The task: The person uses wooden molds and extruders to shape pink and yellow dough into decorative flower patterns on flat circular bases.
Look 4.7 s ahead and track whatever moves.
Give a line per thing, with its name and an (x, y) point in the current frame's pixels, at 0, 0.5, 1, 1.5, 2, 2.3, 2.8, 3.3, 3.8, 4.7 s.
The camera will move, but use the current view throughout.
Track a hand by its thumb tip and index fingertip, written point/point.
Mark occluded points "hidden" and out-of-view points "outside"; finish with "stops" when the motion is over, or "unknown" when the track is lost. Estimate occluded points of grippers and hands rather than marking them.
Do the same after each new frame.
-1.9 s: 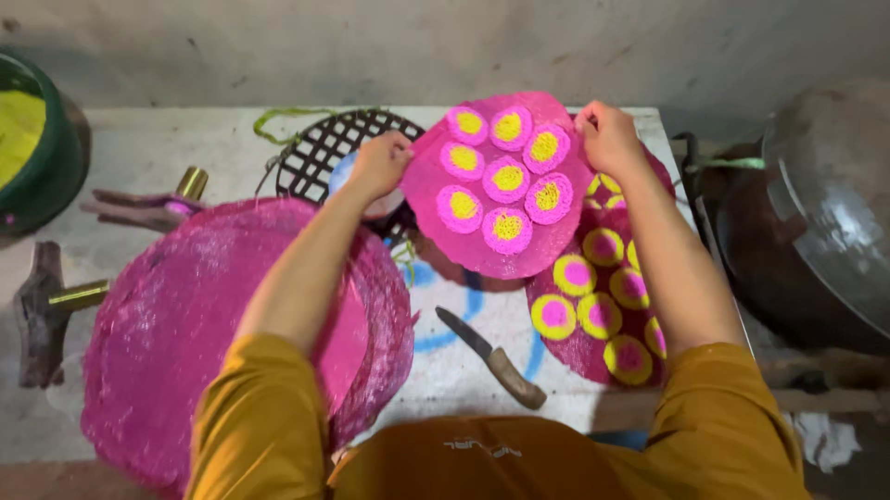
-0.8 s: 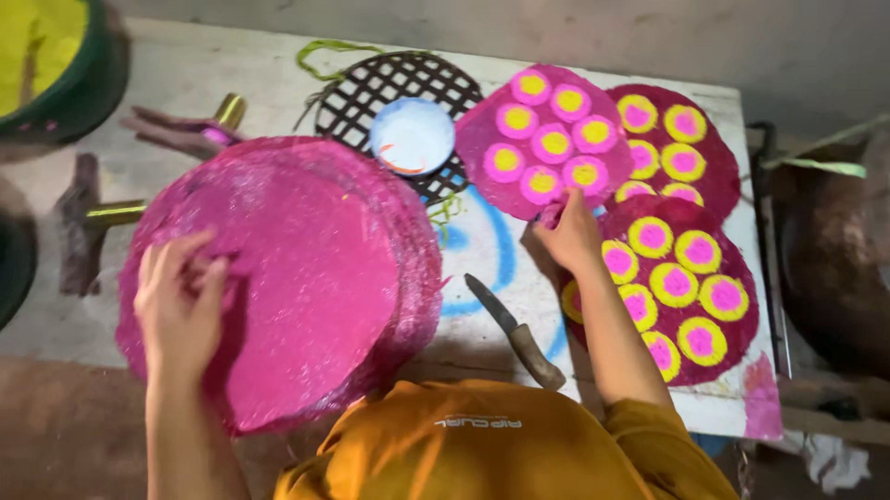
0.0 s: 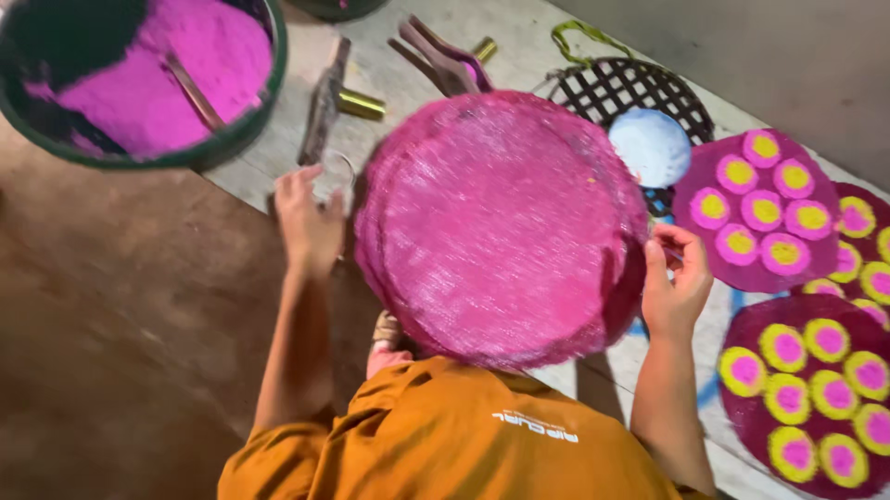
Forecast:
wooden dough press with brass tube and yellow dough: (328, 101) (324, 89) (528, 197) (571, 298) (390, 471) outside (241, 176) (160, 46) outside outside
large white ring mold: (331, 175) (331, 175) (319, 161) (391, 189) (449, 251) stops
left hand: (337, 195)/(318, 172) (337, 140)/(311, 117) (360, 195)/(372, 165) (358, 217)/(361, 210) (429, 447)/(434, 442) (372, 454)/(393, 446) (148, 183)/(252, 190) (151, 95)/(163, 89) outside outside
right hand: (651, 244)/(659, 231) (443, 246)/(445, 225) (481, 245)/(507, 222) (537, 341)/(579, 311) outside/(467, 461) outside (428, 152)/(411, 138) outside outside outside

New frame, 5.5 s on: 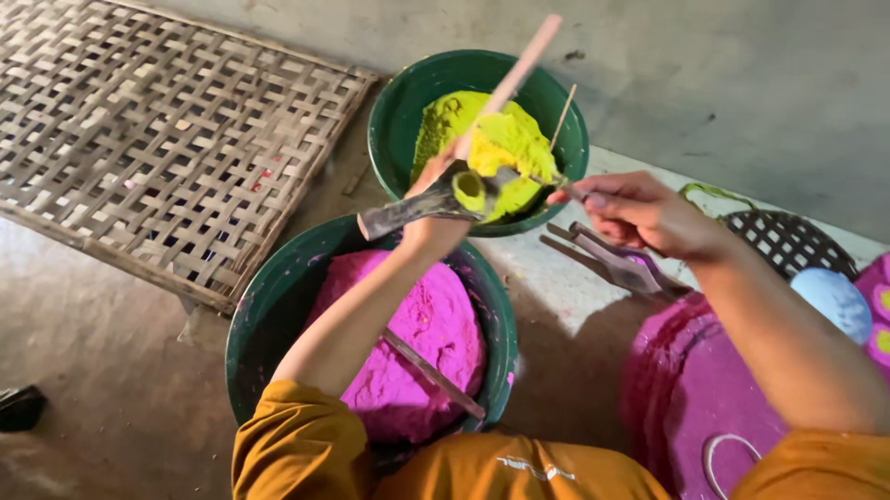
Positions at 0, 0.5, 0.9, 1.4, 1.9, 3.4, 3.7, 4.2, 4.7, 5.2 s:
wooden dough press with brass tube and yellow dough: (466, 187) (482, 252) (469, 245) (442, 256) (422, 228) (670, 355) outside outside outside (884, 433)
wooden spatula for yellow dough: (542, 181) (509, 264) (538, 245) (519, 228) (509, 244) (471, 162) stops
left hand: (486, 193)/(465, 144) (498, 266)/(489, 233) (495, 258)/(479, 203) (444, 256)/(436, 204) (439, 234)/(421, 186) (638, 383)/(656, 342) (721, 499)/(706, 444) outside (805, 315)/(835, 326) (752, 303)/(777, 317)
right hand: (590, 215)/(562, 210) (539, 276)/(533, 266) (620, 272)/(581, 253) (644, 278)/(600, 252) (557, 276)/(545, 245) outside outside outside outside outside

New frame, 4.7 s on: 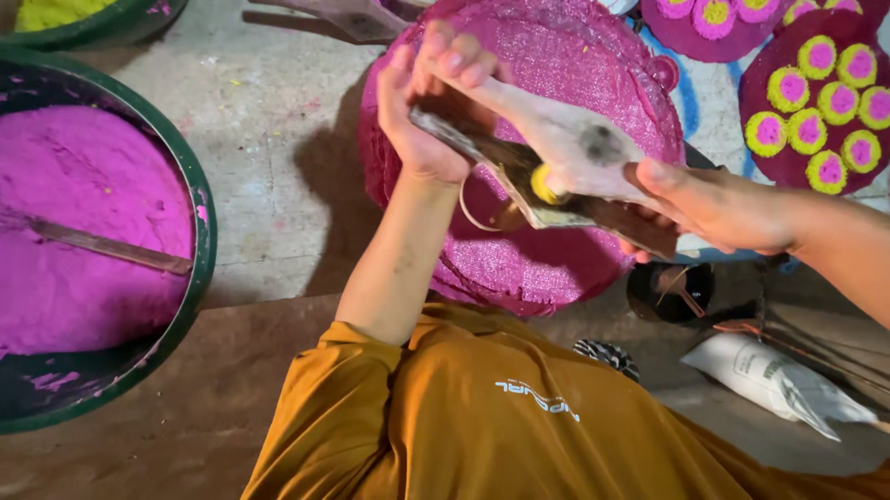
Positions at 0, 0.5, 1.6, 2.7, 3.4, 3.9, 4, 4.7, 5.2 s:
wooden dough press with brass tube and yellow dough: (570, 160) (537, 159) (671, 169) (472, 99) (461, 91) (590, 125) (649, 150) (594, 265) (530, 426)
large white ring mold: (491, 201) (491, 201) (489, 189) (445, 142) (445, 142) (445, 142) (449, 150) (471, 111) (471, 111)
left hand: (402, 52)/(433, 52) (385, 64)/(413, 71) (490, 231)/(481, 124) outside/(344, 11) outside/(344, 6) (457, 159)/(443, 64) (449, 192)/(447, 87) (549, 318)/(603, 222) (485, 407)/(494, 380)
right hand: (644, 163)/(597, 195) (590, 168)/(608, 237) (777, 214)/(663, 233) (527, 103)/(550, 164) (501, 106)/(510, 127) (664, 154)/(607, 199) (709, 203)/(620, 218) (616, 335)/(612, 297) (612, 460)/(594, 378)

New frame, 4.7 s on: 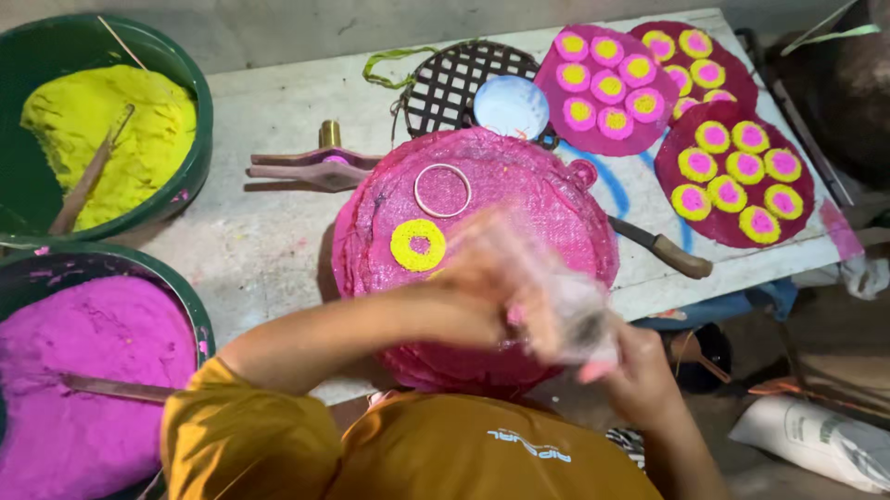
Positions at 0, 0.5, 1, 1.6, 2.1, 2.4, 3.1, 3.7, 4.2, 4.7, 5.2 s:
wooden dough press with brass tube and yellow dough: (556, 308) (485, 456) (54, 418) outside outside outside outside outside outside outside outside
wooden spatula for yellow dough: (92, 172) (92, 172) (92, 172) hidden hidden hidden outside (10, 242) (26, 266) (45, 264) (20, 194)
left hand: (522, 361)/(554, 269) (452, 444)/(461, 419) (50, 459)/(98, 399) outside outside outside outside (4, 301)/outside outside outside outside
right hand: (582, 370)/(587, 338) (542, 474)/(533, 404) (160, 221)/(156, 231) (129, 169)/(149, 160) (27, 115)/(38, 119) (65, 184)/(76, 188) outside outside outside outside outside

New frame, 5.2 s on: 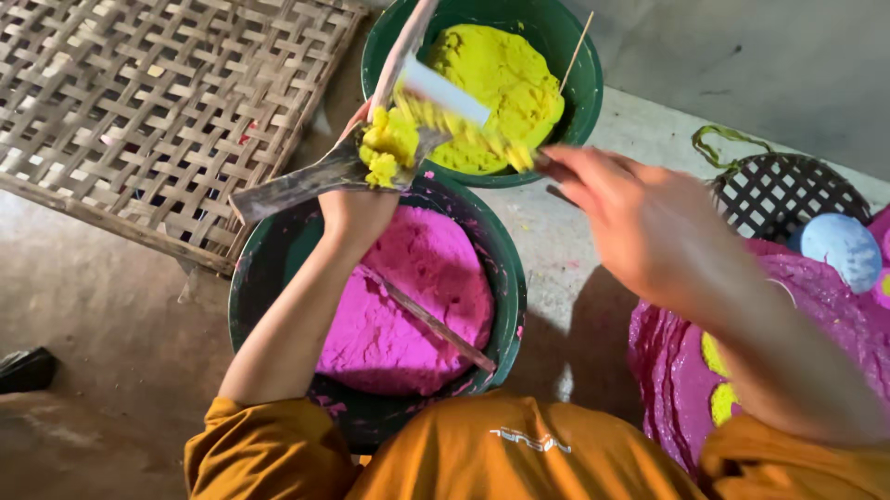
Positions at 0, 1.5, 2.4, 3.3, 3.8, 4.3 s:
wooden dough press with brass tube and yellow dough: (382, 150) (606, 296) outside outside (830, 390) (810, 301)
large white ring mold: (779, 294) (779, 294) (779, 294) (738, 312) (771, 319) (771, 319)
wooden spatula for yellow dough: (508, 150) (507, 115) stops
round pink mesh mat: (758, 354) (758, 354) (774, 351) (850, 351) stops
left hand: (422, 153)/(383, 96) (597, 329)/(598, 286) (726, 258)/(718, 197) (716, 342)/(720, 339) (769, 240)/(849, 248) (709, 177)/(740, 197)
right hand: (565, 185)/(546, 149) (784, 346)/(792, 249) outside/(843, 445) outside outside/(786, 429) (873, 336)/(821, 393)

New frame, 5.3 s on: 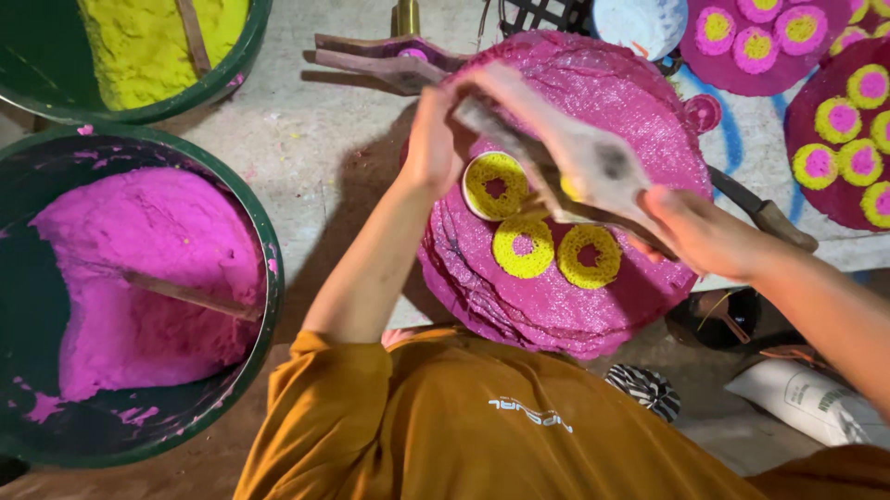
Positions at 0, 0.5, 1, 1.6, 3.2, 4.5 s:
wooden dough press with brass tube and yellow dough: (581, 169) (786, 204) (608, 175) (562, 109) (792, 259) (108, 385)
large white ring mold: (495, 186) (513, 167) (526, 144) (526, 144) (565, 188) (408, 374)
left hand: (458, 85)/(493, 73) (502, 210)/(516, 107) (524, 48)/(574, 27) (450, 13)/(473, 43) (552, 222)/(560, 158) (69, 448)/(96, 408)
right hand: (655, 184)/(639, 243) (871, 278)/(717, 254) (662, 198)/(619, 236) (605, 120)/(623, 170) (803, 336)/(714, 298) (260, 405)/(263, 352)

